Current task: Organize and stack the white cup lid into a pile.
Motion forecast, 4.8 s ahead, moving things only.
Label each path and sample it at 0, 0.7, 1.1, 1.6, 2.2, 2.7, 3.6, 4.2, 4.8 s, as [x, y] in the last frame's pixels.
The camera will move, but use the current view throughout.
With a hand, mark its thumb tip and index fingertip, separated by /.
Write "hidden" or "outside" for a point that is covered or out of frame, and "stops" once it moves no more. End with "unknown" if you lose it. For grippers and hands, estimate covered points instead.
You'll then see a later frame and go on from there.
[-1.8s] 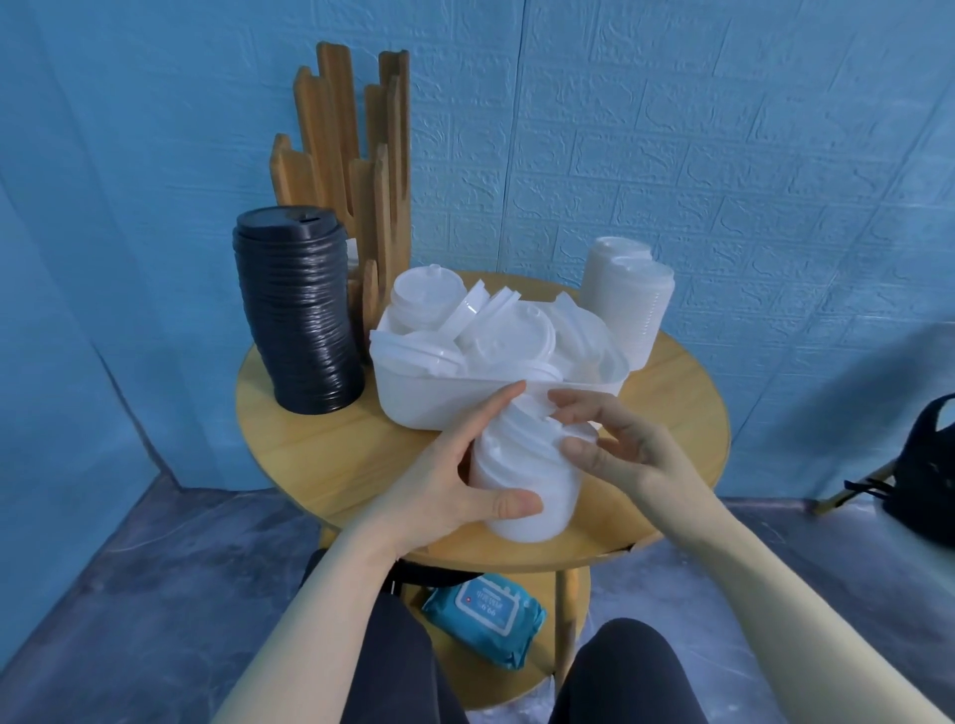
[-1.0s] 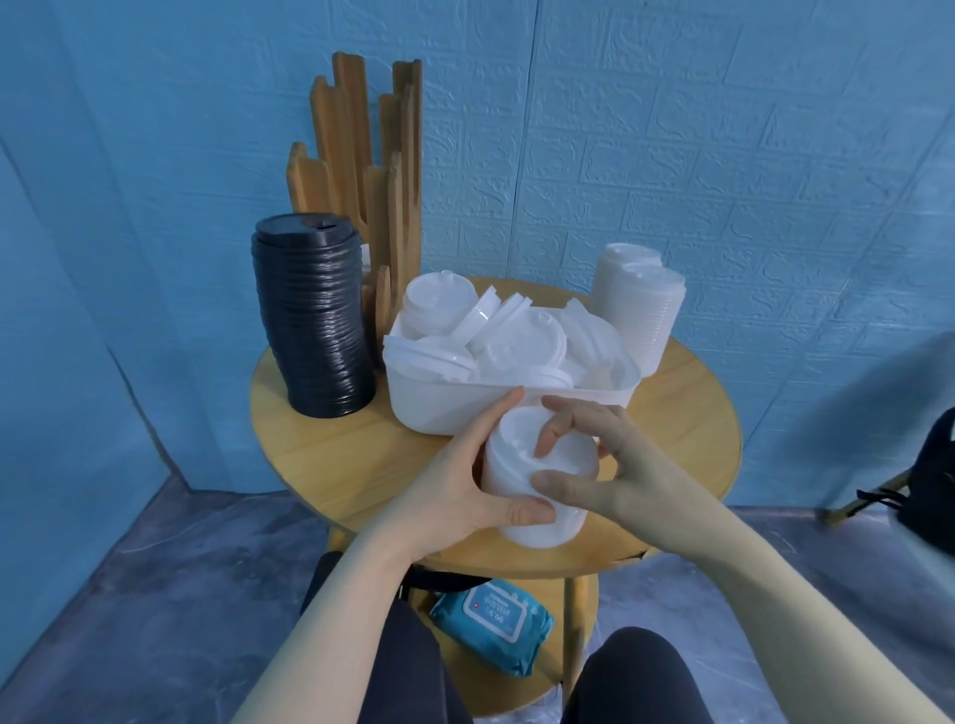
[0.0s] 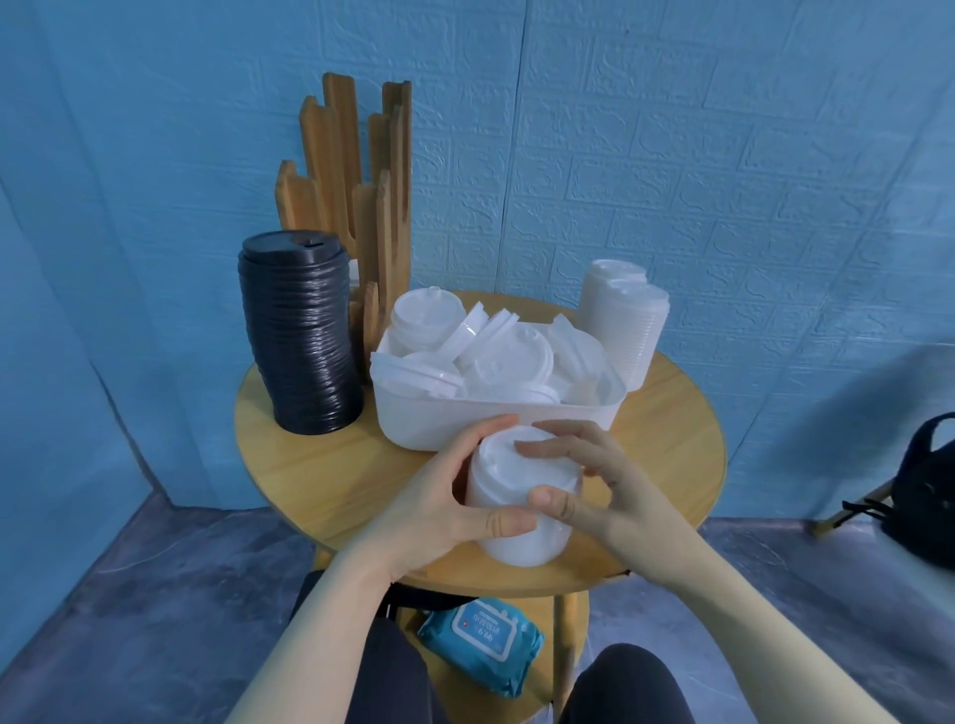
white cup lid: [516, 393] [508, 378] [509, 377] [515, 375] [555, 408] [549, 443] [528, 455] stops
left hand: [536, 524]/[516, 422] [538, 525]/[516, 422] [540, 524]/[517, 420] [540, 526]/[518, 420] [545, 521]/[489, 379] [546, 520]/[521, 400] [542, 532]/[488, 377] [539, 524]/[514, 410] [538, 519]/[512, 418]
right hand: [531, 492]/[513, 453] [541, 367]/[534, 366] [546, 351]/[534, 346] [544, 347]/[531, 338] [597, 384]/[584, 371] [600, 419]/[574, 418] [507, 493]/[503, 434] [534, 495]/[511, 443] [514, 383]/[519, 312]

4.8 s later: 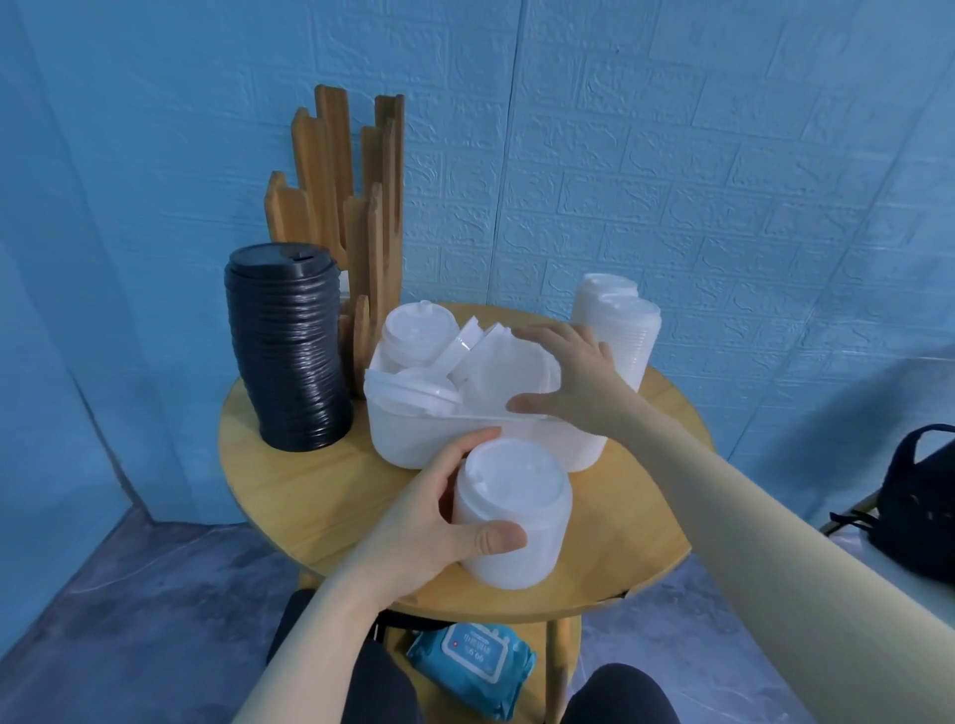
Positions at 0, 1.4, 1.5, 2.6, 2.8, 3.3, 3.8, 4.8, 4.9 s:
white cup lid: [512, 370] [521, 464] [520, 463] [515, 465] [515, 469] stops
white cup lid: [570, 369] [570, 369] [570, 369] [570, 369] [570, 369] [570, 369] [570, 369] [549, 378] [552, 390]
left hand: [533, 543]/[505, 436] [529, 537]/[507, 421] [529, 538]/[509, 420] [522, 541]/[491, 413] [527, 552]/[494, 414] [538, 547]/[505, 425] [529, 535]/[507, 430] [531, 533]/[494, 405] [533, 532]/[475, 388]
right hand: [506, 399]/[512, 326] [558, 505]/[547, 470] [569, 500]/[554, 469] [499, 500]/[486, 438] [488, 503]/[487, 446] [520, 511]/[498, 459] [564, 384]/[563, 370] [596, 383]/[590, 338] [597, 402]/[587, 356]

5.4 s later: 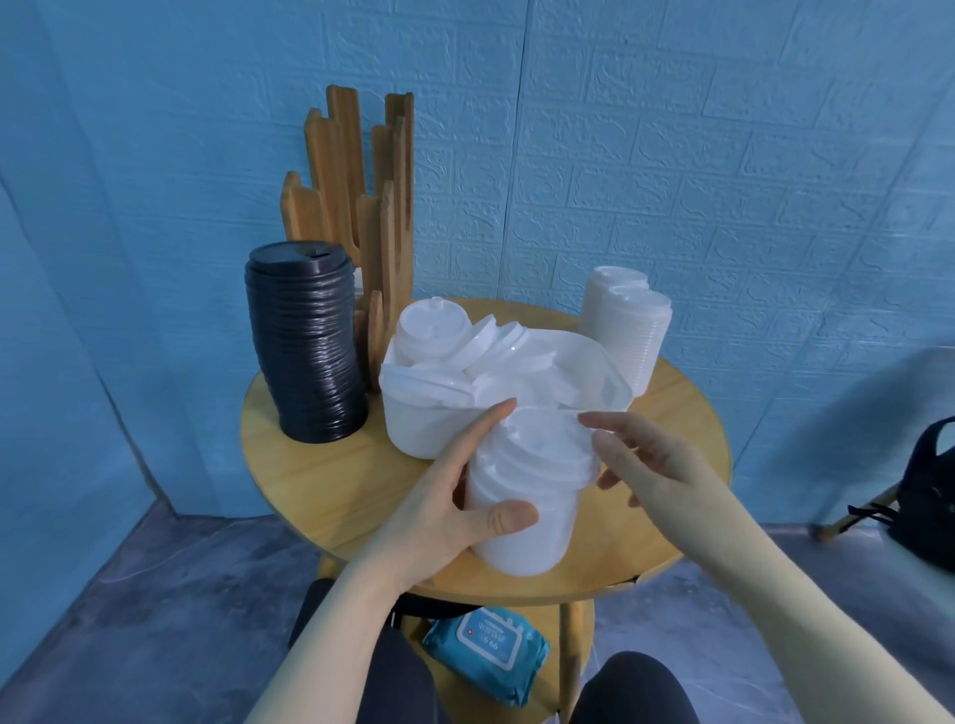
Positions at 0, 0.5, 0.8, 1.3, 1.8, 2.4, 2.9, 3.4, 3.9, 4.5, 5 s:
white cup lid: [546, 442] [537, 447] [529, 452] [525, 457] [519, 455] [504, 452] [504, 452] hidden hidden hidden hidden
white cup lid: [427, 384] [427, 384] [427, 384] [427, 384] [427, 384] [420, 383] [536, 361] [525, 432] [516, 442] [506, 444] [508, 443]
left hand: [539, 513]/[516, 400] [539, 519]/[507, 393] [545, 534]/[507, 397] [547, 528]/[520, 406] [539, 510]/[512, 415] [513, 505]/[490, 410] [514, 510]/[484, 391] [521, 508]/[494, 399] [519, 512]/[483, 387] [521, 517]/[487, 402] [518, 514]/[492, 403]
right hand: [595, 430]/[574, 421] [539, 469]/[521, 424] [532, 487]/[505, 450] [534, 486]/[499, 462] [532, 479]/[498, 466] [429, 387]/[434, 381] [578, 366]/[560, 355] [539, 467]/[548, 394] [512, 476]/[500, 411] [456, 466]/[522, 417] [485, 476]/[479, 419]

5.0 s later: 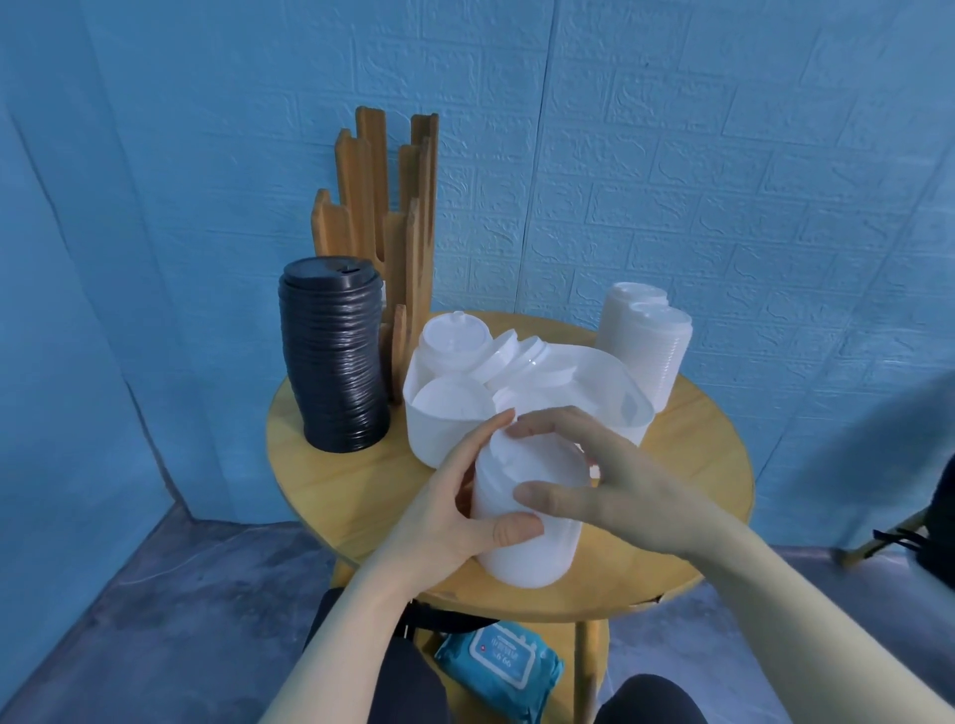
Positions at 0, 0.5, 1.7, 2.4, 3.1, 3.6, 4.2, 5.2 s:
white cup lid: [525, 357] [525, 357] [583, 361] [557, 425] [541, 444] [535, 453] [526, 453] [520, 455]
white cup lid: [497, 355] [497, 355] [497, 355] [497, 355] [497, 355] [497, 355] [497, 355] [534, 377]
left hand: [542, 529]/[516, 417] [552, 533]/[529, 424] [547, 520]/[519, 421] [549, 521]/[498, 388] [547, 521]/[510, 401] [544, 538]/[502, 408] [542, 518]/[515, 407] [536, 517]/[505, 410]
right hand: [510, 491]/[504, 434] [518, 494]/[507, 458] [609, 352]/[603, 352] [585, 469]/[579, 404] [538, 462]/[526, 396] [533, 488]/[513, 433] [498, 489]/[508, 432] [547, 372]/[552, 371]

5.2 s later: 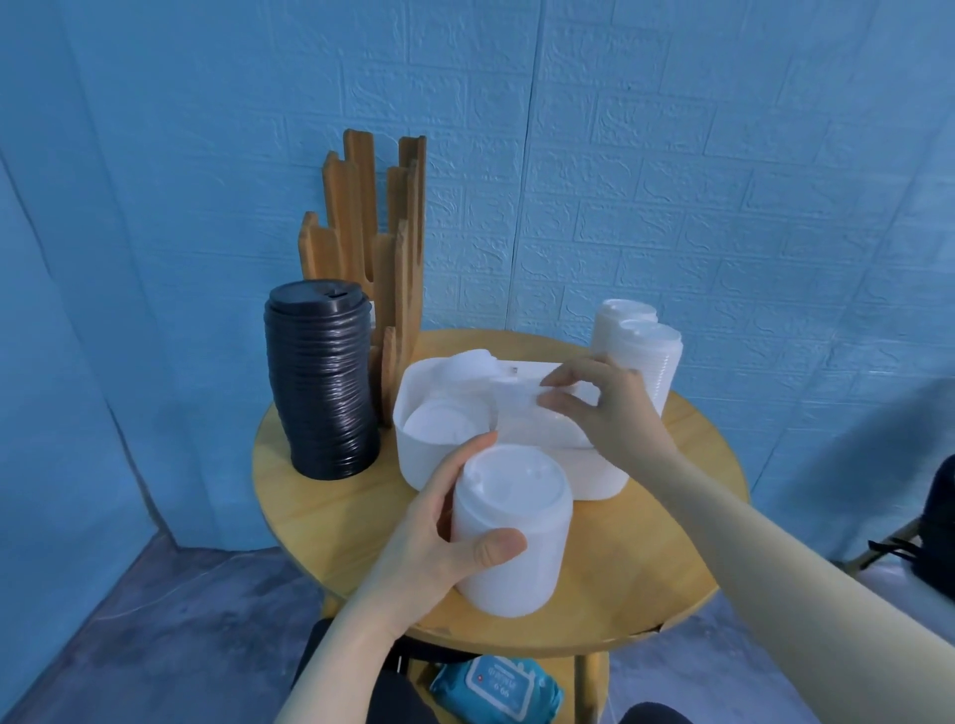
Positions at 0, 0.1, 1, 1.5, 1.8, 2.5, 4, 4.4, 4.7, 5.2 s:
white cup lid: [525, 400] [538, 381] [534, 460] [524, 465] [513, 469] [510, 480] [512, 469] [512, 469] [512, 469] hidden
white cup lid: hidden hidden hidden hidden hidden [534, 417] [542, 412] [552, 390] [524, 372] [518, 439]
left hand: [531, 550]/[497, 434] [533, 549]/[498, 434] [539, 546]/[495, 422] [533, 545]/[482, 419] [538, 551]/[480, 418] [540, 551]/[495, 434] [532, 529]/[492, 425] [533, 536]/[494, 428] [530, 530]/[479, 413] [532, 524]/[486, 413]
right hand: [539, 393]/[544, 392] [559, 377]/[564, 380] [553, 492]/[561, 443] [514, 481]/[500, 420] [474, 491]/[494, 429] [476, 498]/[499, 435] [567, 436]/[561, 401] [562, 439]/[571, 394] [553, 423]/[562, 386] [571, 508]/[565, 473]

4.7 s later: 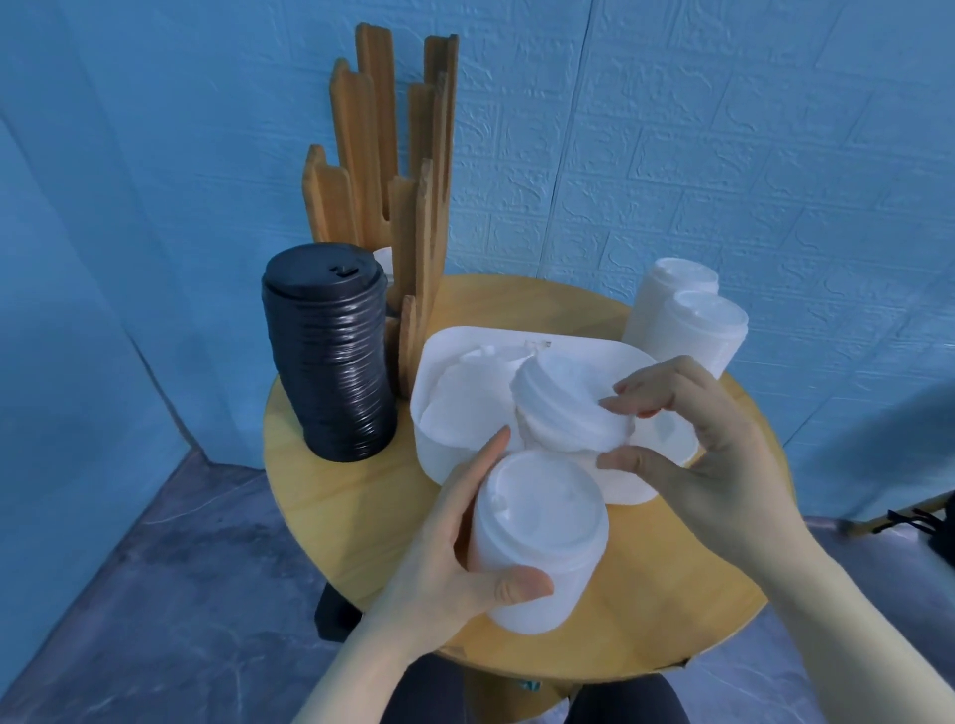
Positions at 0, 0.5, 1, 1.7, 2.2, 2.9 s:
white cup lid: [570, 402] [557, 488] [551, 490] [546, 495] [544, 501] [541, 492]
right hand: [597, 453]/[613, 416] [611, 565]/[609, 528] [509, 538]/[530, 424] [494, 546]/[553, 438] [523, 551]/[520, 429] [499, 528]/[545, 448]

